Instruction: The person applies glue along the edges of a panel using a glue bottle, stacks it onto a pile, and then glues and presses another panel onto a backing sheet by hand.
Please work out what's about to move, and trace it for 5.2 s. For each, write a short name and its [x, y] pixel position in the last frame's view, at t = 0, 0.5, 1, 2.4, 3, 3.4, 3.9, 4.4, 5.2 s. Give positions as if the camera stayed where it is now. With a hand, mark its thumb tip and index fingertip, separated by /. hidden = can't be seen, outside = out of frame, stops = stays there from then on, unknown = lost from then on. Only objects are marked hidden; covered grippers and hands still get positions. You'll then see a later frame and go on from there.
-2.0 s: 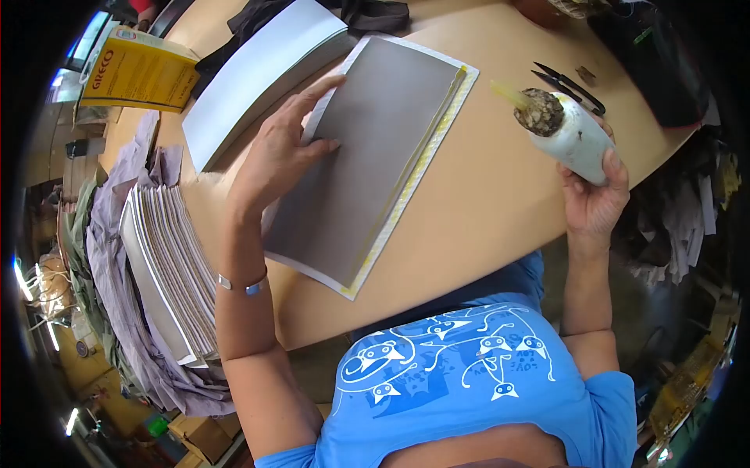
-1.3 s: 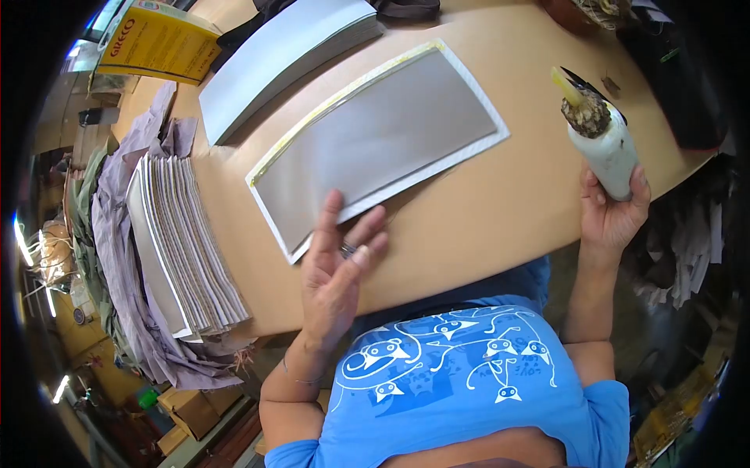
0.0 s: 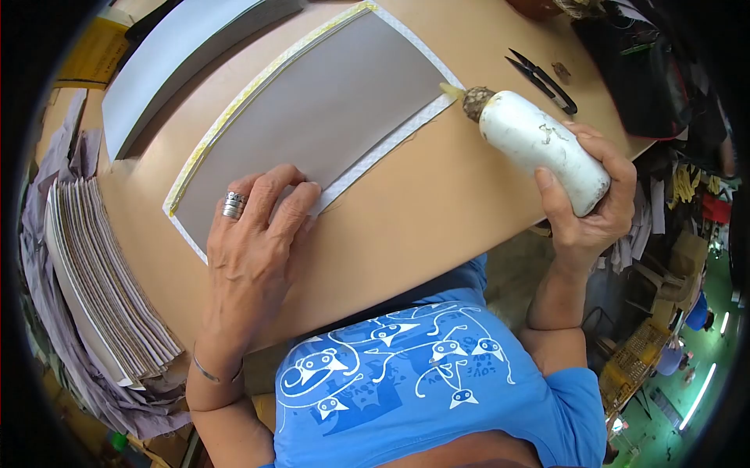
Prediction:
white glue bottle: [539, 150] [531, 157] [514, 172] [378, 264] [316, 302] [284, 321] [271, 328] [467, 193] [545, 164]
left hand: [300, 218]/[311, 192] [319, 244]/[332, 219] [333, 296]/[357, 270] [203, 255]/[201, 236] stops
right hand: [542, 169]/[588, 138] [537, 175]/[585, 143] [518, 193]/[572, 155] [393, 281]/[405, 261] [340, 326]/[329, 303] [319, 354]/[280, 325] [301, 346]/[267, 330] [501, 231]/[527, 159] [556, 180]/[594, 154]

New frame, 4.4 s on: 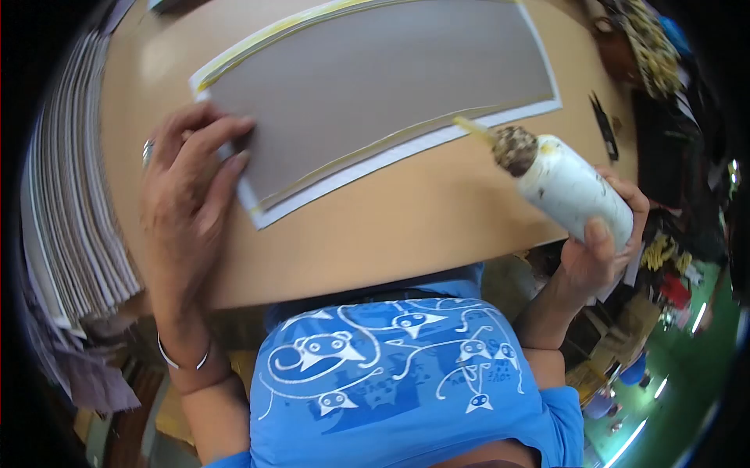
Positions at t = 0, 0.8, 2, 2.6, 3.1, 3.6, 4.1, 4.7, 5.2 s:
white glue bottle: [568, 190] [611, 191] [587, 201] [609, 186] [582, 205] [564, 214] [527, 229] [512, 233] [456, 255]
right hand: [597, 229]/[619, 183] [617, 207]/[645, 199] [590, 222]/[632, 208] [616, 200]/[645, 195] [584, 227]/[627, 212] [560, 236]/[617, 220] [524, 264]/[585, 233] [502, 266]/[576, 235] [464, 299]/[530, 257]

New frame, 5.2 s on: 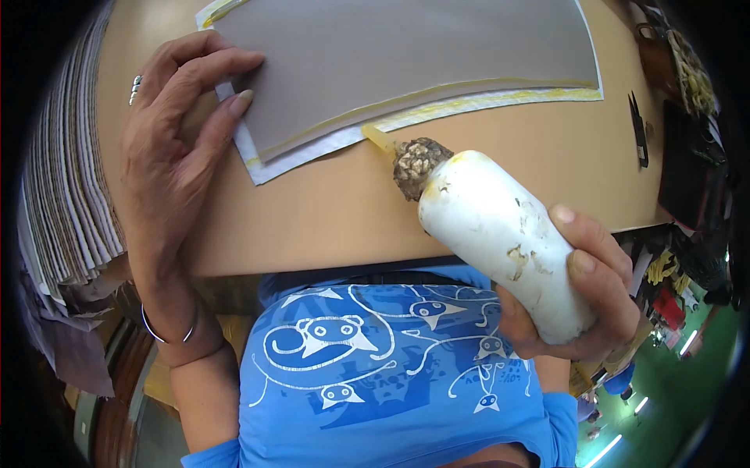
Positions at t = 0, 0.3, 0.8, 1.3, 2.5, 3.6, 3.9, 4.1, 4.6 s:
white glue bottle: [502, 240] [504, 236] [421, 260] [419, 254] [484, 239] [606, 214] [596, 218] [607, 215] [640, 210]
right hand: [499, 293]/[593, 257] [501, 282]/[602, 248] [432, 316]/[515, 279] [434, 313]/[508, 278] [490, 295]/[592, 258] [595, 238]/[659, 237] [574, 244]/[651, 241] [587, 237]/[657, 238] [639, 240]/[678, 234]

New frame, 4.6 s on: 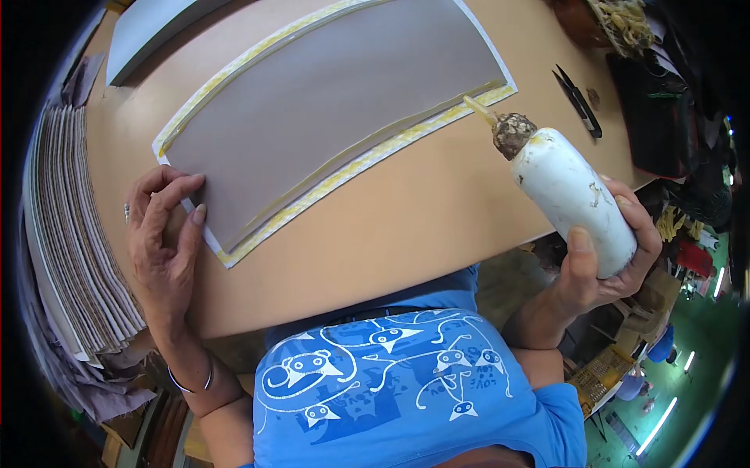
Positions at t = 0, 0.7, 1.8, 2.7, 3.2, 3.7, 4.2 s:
white glue bottle: [571, 197] [570, 184] [540, 199] [553, 192] [547, 197] [566, 191] [591, 165]
right hand: [576, 229]/[628, 204] [586, 217]/[622, 180] [540, 230]/[601, 197] [557, 224]/[614, 193] [549, 230]/[609, 199] [564, 219]/[624, 197] [607, 190]/[637, 172]

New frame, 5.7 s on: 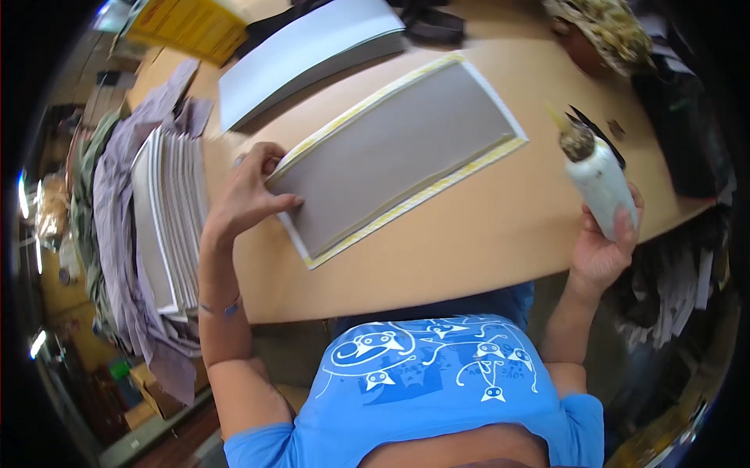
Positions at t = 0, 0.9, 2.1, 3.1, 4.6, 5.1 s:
white glue bottle: [601, 184] [599, 179] [604, 171] [603, 170] [615, 185] [617, 184]
grey panel with white border: [396, 154] [375, 153] hidden [105, 226] stops
left hand: [293, 200]/[276, 160] [275, 212]/[279, 183] [38, 229]/[36, 221] [62, 272]/[56, 275] outside [277, 160]/[289, 149]
right hand: [628, 213]/[625, 181] [624, 209]/[621, 182] [629, 188]/[628, 170] [627, 192]/[623, 170] [648, 211]/[635, 180] [647, 211]/[635, 178]

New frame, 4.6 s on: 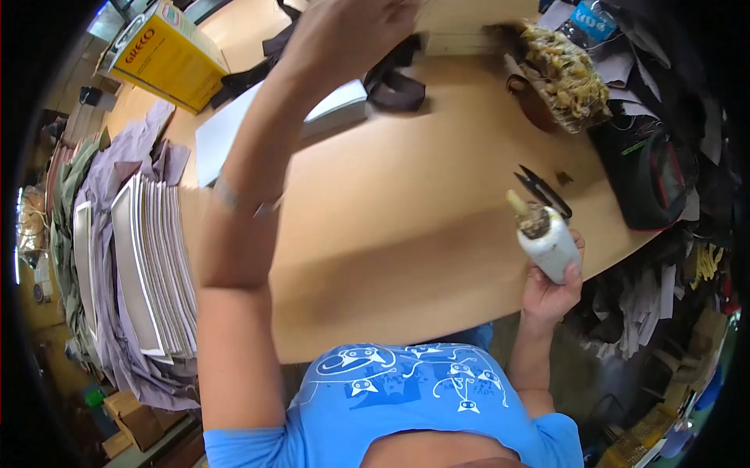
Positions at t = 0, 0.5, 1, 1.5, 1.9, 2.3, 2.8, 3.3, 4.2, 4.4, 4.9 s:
white glue bottle: [547, 242] [550, 240] [550, 236] [556, 238] [484, 204] [509, 204] [518, 203] stops
left hand: [409, 4]/outside [244, 228]/[255, 219] [340, 254]/[332, 247] [327, 296]/[337, 279] [292, 334]/[295, 311] [221, 326]/[206, 298] [215, 311]/[204, 291] [231, 362]/[236, 345] [204, 286]/[188, 261] [207, 286]/[185, 256] [218, 342]/[199, 293]
right hand: [577, 265]/[570, 234] [577, 265]/[570, 232] [573, 262]/[569, 231] [579, 266]/[566, 229] [522, 221]/[507, 193] [539, 224]/[516, 194] [544, 222]/[518, 194] [548, 224]/[520, 198] [550, 224]/[522, 199] [548, 223]/[520, 198] [546, 223]/[516, 201]

